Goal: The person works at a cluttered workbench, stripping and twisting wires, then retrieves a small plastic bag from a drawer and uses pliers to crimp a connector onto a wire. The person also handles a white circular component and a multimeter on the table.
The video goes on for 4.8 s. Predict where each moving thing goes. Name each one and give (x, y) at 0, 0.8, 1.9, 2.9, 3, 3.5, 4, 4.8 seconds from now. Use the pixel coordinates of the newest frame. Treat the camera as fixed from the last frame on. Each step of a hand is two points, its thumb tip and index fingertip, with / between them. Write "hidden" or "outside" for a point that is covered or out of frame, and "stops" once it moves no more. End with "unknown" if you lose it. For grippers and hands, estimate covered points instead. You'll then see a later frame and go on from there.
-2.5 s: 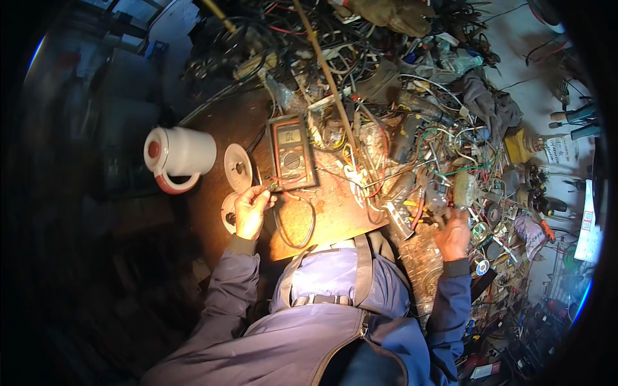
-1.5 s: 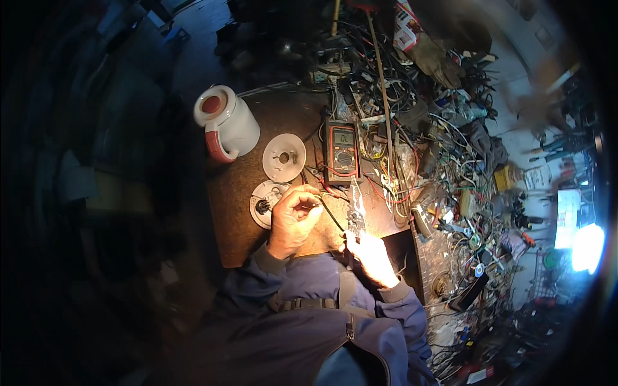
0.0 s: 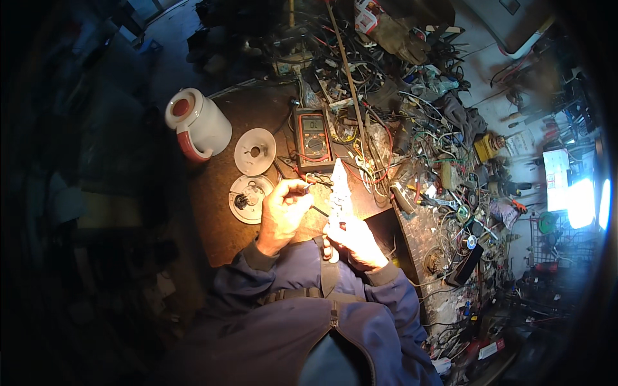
metal wire stripper pliers: (339, 205) (349, 187) (373, 131) (355, 123) (344, 135) (340, 184) (340, 184) (347, 181)
black power cord: (321, 211) (334, 188) (343, 191) (330, 180) (327, 179) (324, 170) (325, 176) (330, 186)
left hand: (309, 197)/(307, 186) (331, 201)/(329, 186) (327, 173)/(327, 167) (314, 166)/(313, 157) (308, 163)/(307, 155) (310, 165)/(309, 156) stops
right hand: (330, 231)/(327, 232) (348, 219)/(333, 227) (338, 169)/(340, 165) (334, 165)/(340, 139) (338, 174)/(344, 147) (346, 208)/(348, 192) (351, 205)/(350, 194) (362, 192)/(363, 187)

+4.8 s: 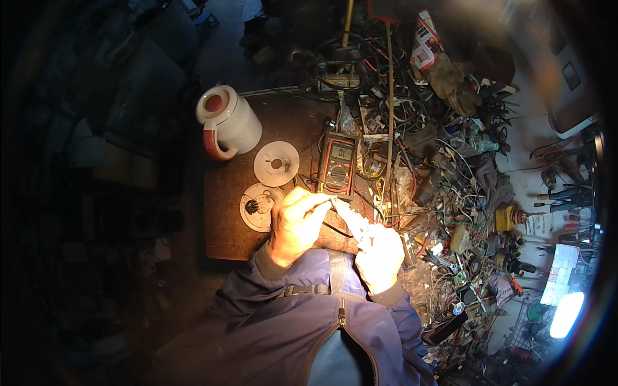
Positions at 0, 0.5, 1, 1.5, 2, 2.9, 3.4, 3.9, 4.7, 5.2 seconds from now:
metal wire stripper pliers: (355, 225) (350, 222) (349, 222) (348, 222) (349, 223) (349, 224) (388, 211) (391, 208) (393, 187) (400, 186)
black power cord: (335, 229) (338, 230) (338, 231) (337, 232) (337, 232) (342, 240) (341, 242) (344, 234) stops
left hand: (325, 205)/(326, 196) (325, 210)/(329, 207) (326, 212)/(331, 206) (325, 213)/(328, 210) (327, 213)/(325, 210) (343, 224)/(330, 216) (338, 215)/(318, 217) (329, 206)/(337, 195) (332, 209)/(335, 202) (342, 221)/(342, 212)
right hand: (366, 239)/(368, 235) (359, 241)/(356, 229) (361, 242)/(356, 225) (356, 241)/(362, 227) (359, 242)/(361, 235) (357, 241)/(357, 235) (369, 234)/(369, 230) (361, 233)/(361, 230) (360, 212)/(358, 205) (351, 218)/(352, 207)

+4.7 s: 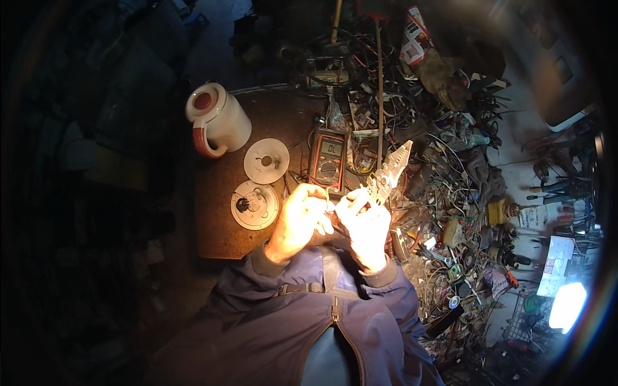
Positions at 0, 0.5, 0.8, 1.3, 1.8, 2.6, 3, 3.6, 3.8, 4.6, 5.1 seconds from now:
metal wire stripper pliers: (383, 180) (390, 180) (381, 181) (350, 214) (349, 213) (353, 213) (356, 216) (353, 221) stops
black power cord: (337, 227) (339, 229) (336, 214) (330, 215) (332, 215) (340, 216) (342, 217) (335, 203) (332, 200) (329, 197) (328, 195)
left hand: (323, 204)/(325, 197) (333, 216)/(333, 207) (331, 211)/(331, 203) (319, 200)/(323, 190) (321, 201)/(327, 196) (329, 203)/(329, 198) (332, 204)/(331, 201) (332, 208)/(337, 207) (330, 207)/(335, 207) stops
right hand: (351, 207)/(348, 199) (342, 213)/(343, 202) (346, 203)/(346, 198) (355, 232)/(369, 213) (357, 229)/(370, 208) (363, 232)/(368, 219) (364, 235)/(369, 223) (363, 236)/(367, 229) (363, 237)/(369, 228) stops

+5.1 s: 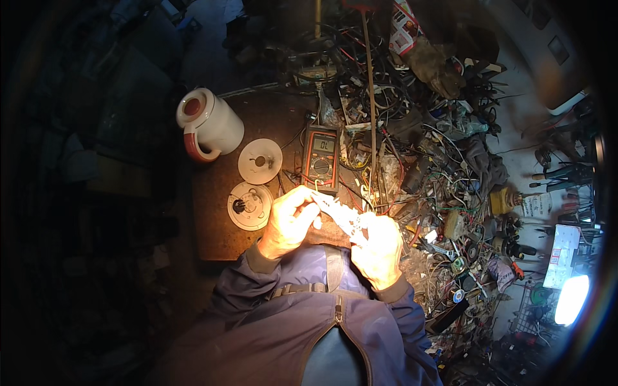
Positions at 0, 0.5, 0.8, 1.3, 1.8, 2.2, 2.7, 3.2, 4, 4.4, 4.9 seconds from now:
metal wire stripper pliers: (344, 218) (345, 219) (346, 219) (343, 219) (340, 221) (343, 215) (412, 197) (383, 198) (380, 179) (387, 183) (401, 181)
black power cord: (318, 193) (319, 193) (321, 192) (320, 200) (340, 203) (320, 197) (329, 207) (334, 205) (332, 208) (335, 210) (334, 214)
left hand: (317, 205)/(321, 204) (318, 206)/(320, 206) (324, 214)/(324, 208) (333, 214)/(323, 212) (336, 215)/(320, 212) (338, 213)/(328, 207) (330, 217)/(304, 209) (314, 195)/(323, 192) (321, 211)/(326, 201) (323, 216)/(328, 208) (305, 212)/(310, 208)
right hand: (359, 234)/(362, 221) (358, 234)/(361, 227) (359, 234)/(361, 226) (354, 236)/(354, 225) (344, 239)/(345, 227) (353, 236)/(354, 224) (388, 213)/(387, 210) (365, 223)/(370, 218) (338, 219)/(336, 212) (361, 209)/(349, 196) (362, 199)/(367, 192)

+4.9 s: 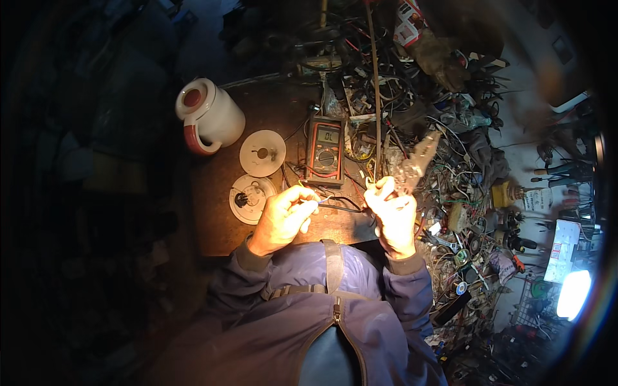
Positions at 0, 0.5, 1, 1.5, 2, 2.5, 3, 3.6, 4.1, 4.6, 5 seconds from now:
metal wire stripper pliers: (409, 174) (396, 164) (381, 184) stops
black power cord: (343, 207) (323, 199) (303, 212) (299, 230) (289, 219) (276, 212) (259, 188) (265, 186) stops
left hand: (314, 205)/(318, 201) (284, 194)/(287, 184) (270, 216)/(270, 212) (275, 239)/(276, 234) (265, 227)/(264, 222) (254, 214)/(251, 208) (252, 196)/(252, 188) (249, 200)/(243, 182) stops
right hand: (371, 191)/(376, 185) (388, 180)/(407, 177) (333, 213)/(341, 206) (322, 233)/(323, 230) (314, 224)/(309, 217) (298, 217)/(294, 211) (260, 185)/(264, 185) (268, 185)/(274, 185) stops

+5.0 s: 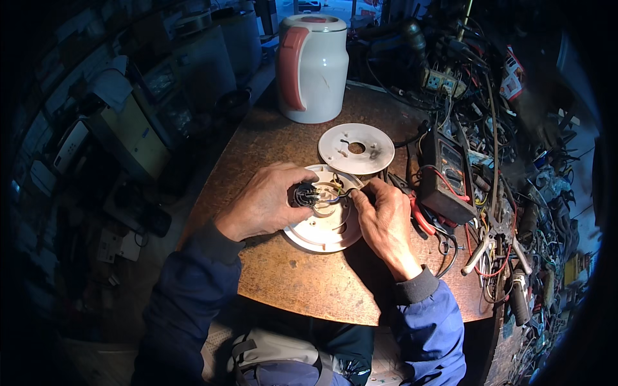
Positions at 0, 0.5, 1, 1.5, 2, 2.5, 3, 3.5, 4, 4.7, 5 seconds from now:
black power cord: (349, 194) (343, 183) (359, 229) (395, 272) (402, 289) (405, 279) (403, 277) (407, 280) (408, 286) stops
black round kettle connector: (305, 195) (310, 200) (315, 205) (321, 211) stops
wooden drawer with red front: hidden hidden hidden hidden (427, 299) (394, 350) (382, 363) (397, 365) stops
blue and white booklet: hidden hidden hidden hidden hidden (391, 341) (391, 341) (391, 341) (390, 339) (419, 323) (404, 338)
white plastic bag with barcode: hidden hidden hidden hidden hidden (456, 369) (456, 369) (445, 369) (425, 375) stops
left hand: (308, 209)/(313, 178) (329, 203)/(336, 180) (328, 189)/(332, 186) (328, 213)/(333, 211) (337, 272)/(339, 272) (332, 265)/(334, 261) (328, 265)/(332, 262) (331, 268)/(336, 264) (336, 273)/(340, 266) stops
right hand: (358, 192)/(365, 199) (343, 189)/(337, 201) (366, 253)/(376, 244) (443, 320)/(435, 311) (444, 315)/(435, 304) (427, 385)/(426, 375) outside/(414, 385) (417, 385)/(429, 378) (411, 355)/(418, 336) (436, 336)/(441, 328) (429, 351)/(434, 340)

